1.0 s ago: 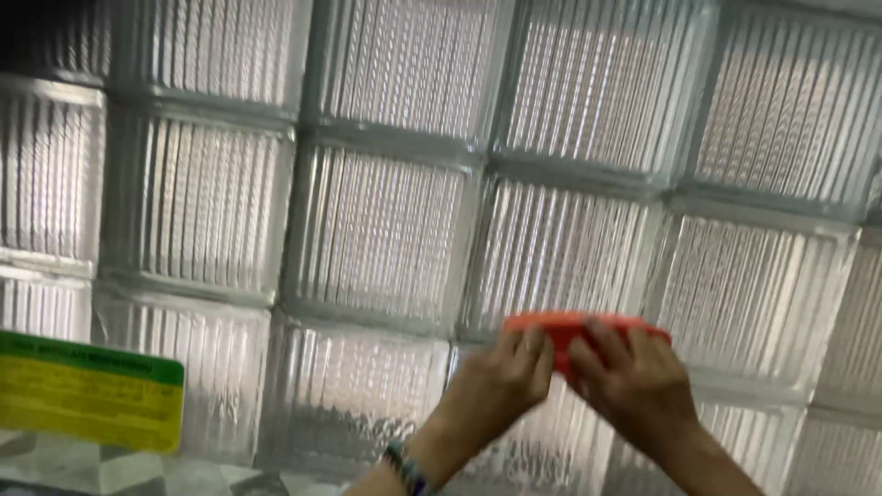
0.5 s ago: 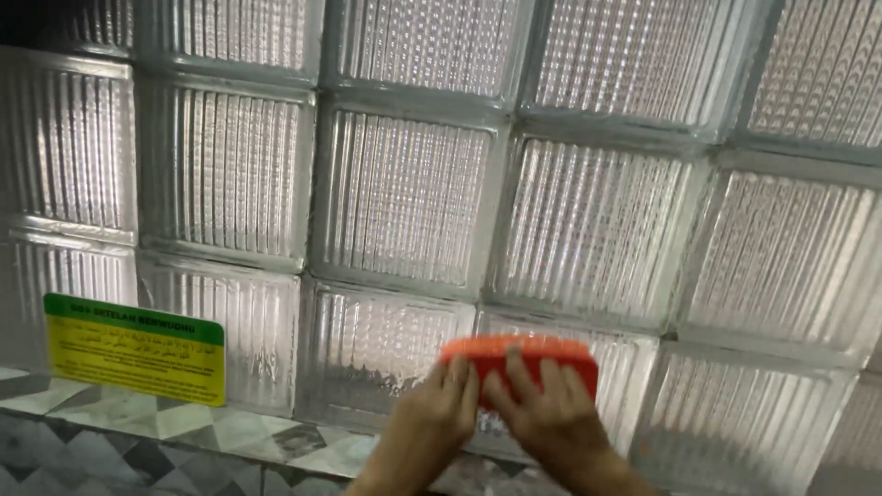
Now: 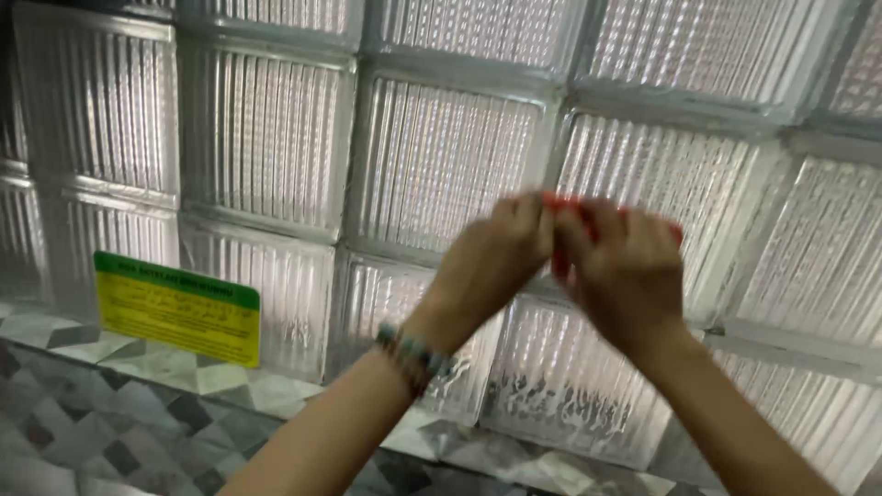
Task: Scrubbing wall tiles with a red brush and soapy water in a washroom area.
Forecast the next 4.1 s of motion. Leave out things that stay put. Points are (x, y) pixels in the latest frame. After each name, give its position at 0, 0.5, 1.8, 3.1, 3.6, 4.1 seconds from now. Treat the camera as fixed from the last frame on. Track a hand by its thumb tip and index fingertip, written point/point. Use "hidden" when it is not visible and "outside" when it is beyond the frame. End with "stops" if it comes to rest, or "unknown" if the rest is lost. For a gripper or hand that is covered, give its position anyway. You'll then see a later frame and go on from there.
red scrub brush: (595, 234) (639, 181) outside outside outside outside
left hand: (521, 237)/(522, 226) (591, 171)/(588, 159) (776, 467)/(786, 424) unknown
right hand: (550, 251)/(565, 228) (611, 212)/(646, 172) outside outside outside outside

